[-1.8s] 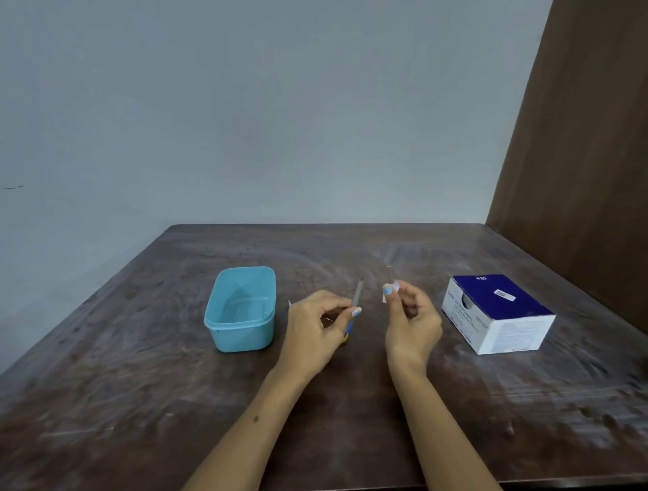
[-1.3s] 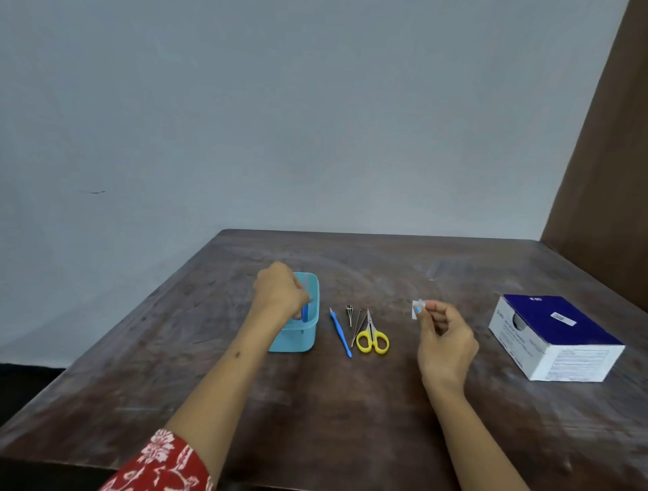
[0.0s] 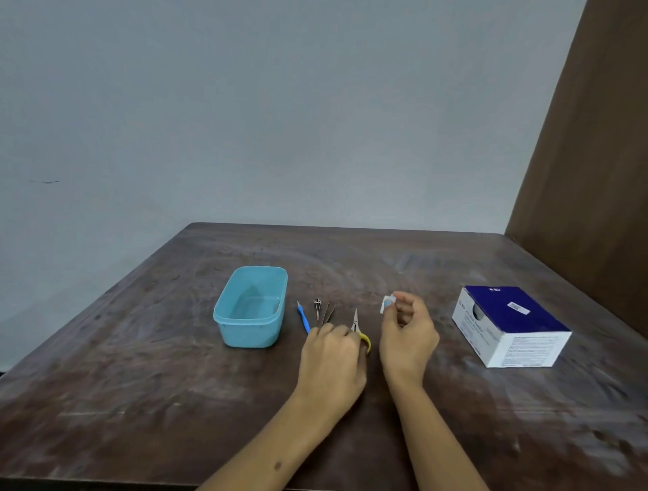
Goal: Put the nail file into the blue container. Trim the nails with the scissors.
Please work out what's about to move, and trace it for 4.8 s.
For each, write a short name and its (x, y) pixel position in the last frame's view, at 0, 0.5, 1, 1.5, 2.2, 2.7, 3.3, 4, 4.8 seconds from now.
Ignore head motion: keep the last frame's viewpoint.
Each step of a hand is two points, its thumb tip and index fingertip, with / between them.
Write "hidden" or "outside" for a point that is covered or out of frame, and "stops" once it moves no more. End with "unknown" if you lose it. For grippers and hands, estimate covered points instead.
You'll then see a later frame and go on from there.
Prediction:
small white alcohol wipe: (387, 303) (397, 304) (385, 304) (369, 287) (353, 286) (364, 283) (357, 287) (364, 283) (366, 282)
small yellow-handled scissors: (357, 332) (372, 341) (348, 296) (347, 297) (351, 300) (356, 302) (352, 300) (358, 304) (358, 305)
left hand: (366, 370)/(357, 370) (366, 345)/(363, 331) (353, 311)/(351, 295) (352, 314)/(352, 296) (356, 316)/(360, 295) (357, 316)/(359, 299) stops
right hand: (392, 300)/(393, 294) (399, 303)/(401, 298) (395, 304)/(392, 291) (370, 288)/(373, 283) (363, 290)/(363, 281) (373, 285)/(367, 277) (361, 287)/(358, 286) (367, 281)/(363, 281) (368, 282)/(365, 283)

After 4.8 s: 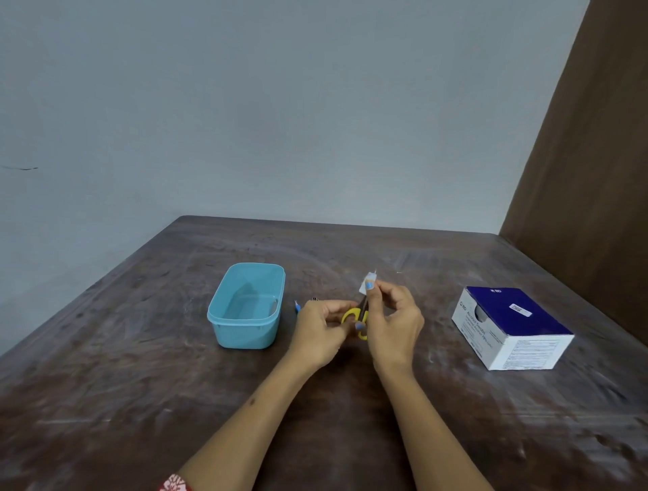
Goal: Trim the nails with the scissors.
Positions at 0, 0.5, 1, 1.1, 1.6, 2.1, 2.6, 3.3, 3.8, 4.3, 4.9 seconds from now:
small white alcohol wipe: (368, 282) (364, 284) (364, 283) (364, 283) (353, 289) (355, 296) (354, 297) (350, 298) (346, 294) (343, 298) (353, 291)
small yellow-handled scissors: (362, 307) (360, 306) (359, 305) (358, 305) (346, 292) (344, 283) (345, 284) (340, 282) (344, 284) (346, 285) (355, 292)
left hand: (358, 321)/(360, 303) (354, 319)/(358, 303) (355, 318)/(355, 301) (352, 318)/(353, 300) (346, 307)/(344, 288) (336, 291)/(340, 276) (338, 292)/(346, 279) (333, 289)/(340, 275) (336, 292)/(345, 277) (340, 291)/(349, 282) (346, 296)/(361, 287)
right hand: (370, 282)/(367, 283) (367, 284)/(363, 286) (369, 282)/(365, 283) (368, 284)/(366, 282) (361, 289)/(358, 288) (363, 296)/(356, 282) (362, 298)/(355, 285) (357, 296)/(354, 288) (353, 297)/(347, 291) (351, 298)/(345, 291) (362, 297)/(356, 287)

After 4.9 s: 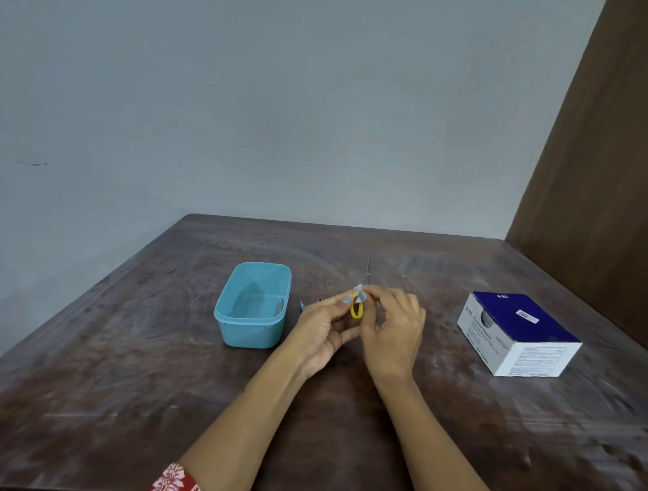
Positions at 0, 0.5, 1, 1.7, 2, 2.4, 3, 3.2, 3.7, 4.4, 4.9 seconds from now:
small white alcohol wipe: (359, 293) (350, 302) (357, 294) (352, 302) (349, 300) (350, 301) (345, 304) (350, 301) (351, 304) (366, 292) (363, 291)
small yellow-handled scissors: (361, 294) (347, 284) (358, 286) (355, 285) (353, 285) (355, 286) (346, 284) (345, 285) (344, 283) (362, 294) (356, 298)
left hand: (353, 298)/(367, 289) (337, 290)/(349, 281) (347, 296)/(360, 285) (344, 295)/(355, 284) (344, 297)/(352, 281) (341, 298)/(353, 284) (336, 294)/(343, 281) (337, 294)/(341, 274) (339, 294)/(340, 275) (352, 305)/(359, 286) (365, 311)/(365, 285)
right hand: (368, 299)/(362, 289) (359, 303)/(352, 299) (360, 294)/(358, 295) (353, 299)/(355, 302) (352, 299)/(353, 302) (353, 299)/(353, 301) (349, 304)/(349, 306) (353, 303)/(351, 304) (352, 305)/(352, 308) (370, 294)/(368, 291) (368, 296)/(363, 286)

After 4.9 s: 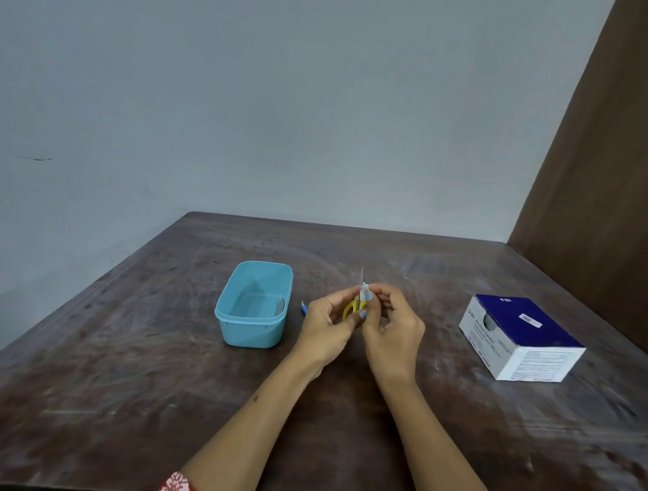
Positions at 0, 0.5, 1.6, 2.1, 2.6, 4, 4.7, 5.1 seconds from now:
small yellow-handled scissors: (358, 299) (356, 297) (369, 307) (370, 311) (364, 306) (375, 311) (366, 309) (360, 301)
left hand: (367, 312)/(367, 286) (355, 303)/(376, 301) (362, 310)/(381, 298) (364, 315)/(384, 304) (358, 310)/(375, 298) (365, 317)/(371, 302) (355, 311)/(362, 297) (348, 305)/(355, 293)
right hand: (371, 298)/(366, 287) (368, 296)/(365, 286) (380, 290)/(377, 283) (380, 294)/(381, 290) (368, 292)/(371, 292) (380, 285)/(382, 284) (371, 289)/(371, 286) (371, 292)/(368, 285)

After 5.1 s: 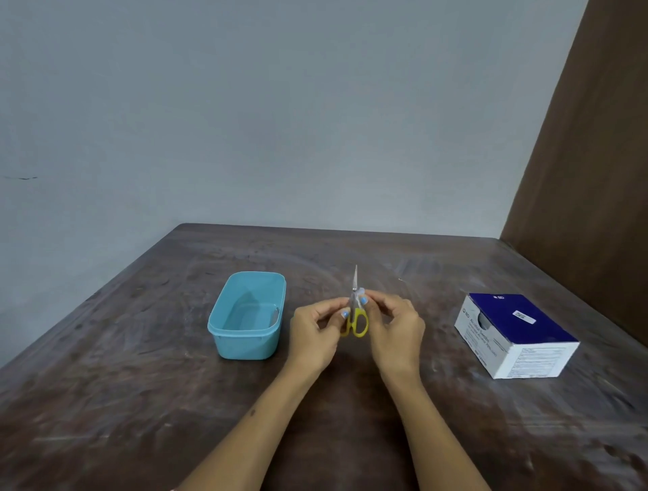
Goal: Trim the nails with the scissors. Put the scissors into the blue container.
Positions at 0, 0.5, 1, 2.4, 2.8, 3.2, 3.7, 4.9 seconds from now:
small white alcohol wipe: (361, 296) (353, 306) (354, 301) (345, 304) (343, 311) (344, 310) (354, 309) (360, 304)
small yellow-handled scissors: (354, 307) (342, 297) (348, 296) (347, 292) (347, 286) (341, 285) (251, 264) (248, 319)
left hand: (343, 311)/(349, 299) (331, 303)/(332, 285) (338, 301)/(338, 284) (340, 306)/(347, 288) (340, 302)/(343, 284) (332, 297)/(333, 281) (232, 271)/(243, 277) (314, 316)/(316, 308)
right hand: (365, 297)/(361, 290) (357, 307)/(351, 300) (362, 301)/(356, 294) (356, 302)/(351, 299) (349, 310)/(349, 312) (350, 310)/(353, 315) (361, 308)/(360, 314) (362, 309)/(365, 308)

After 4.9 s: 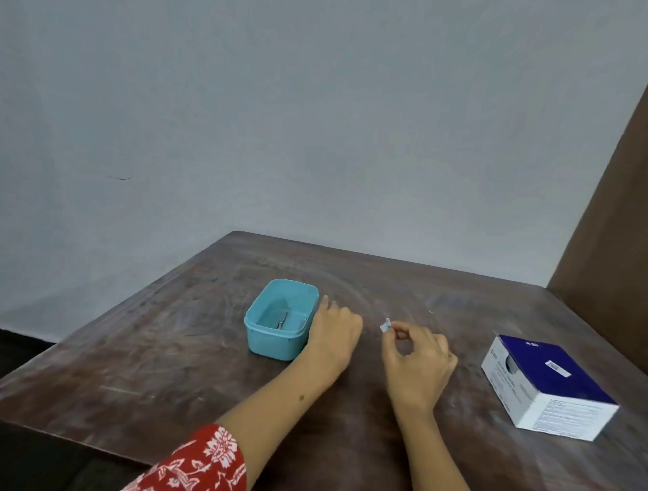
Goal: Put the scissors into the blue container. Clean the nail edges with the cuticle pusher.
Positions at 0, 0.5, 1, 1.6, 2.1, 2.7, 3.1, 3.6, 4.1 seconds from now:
left hand: (341, 330)/(344, 323) (345, 321)/(347, 316) (376, 339)/(376, 331) (372, 337)/(373, 326) (373, 343)/(378, 333) (373, 343)/(377, 330) (375, 343)/(379, 331) (377, 345)/(381, 338) (375, 344)/(378, 337)
right hand: (387, 331)/(389, 330) (390, 328)/(390, 328) (386, 330)/(385, 319) (377, 330)/(378, 319) (375, 327)/(377, 321) (374, 328)/(374, 322) (373, 328)/(374, 324) (375, 327)/(374, 326) (372, 329)/(370, 328)

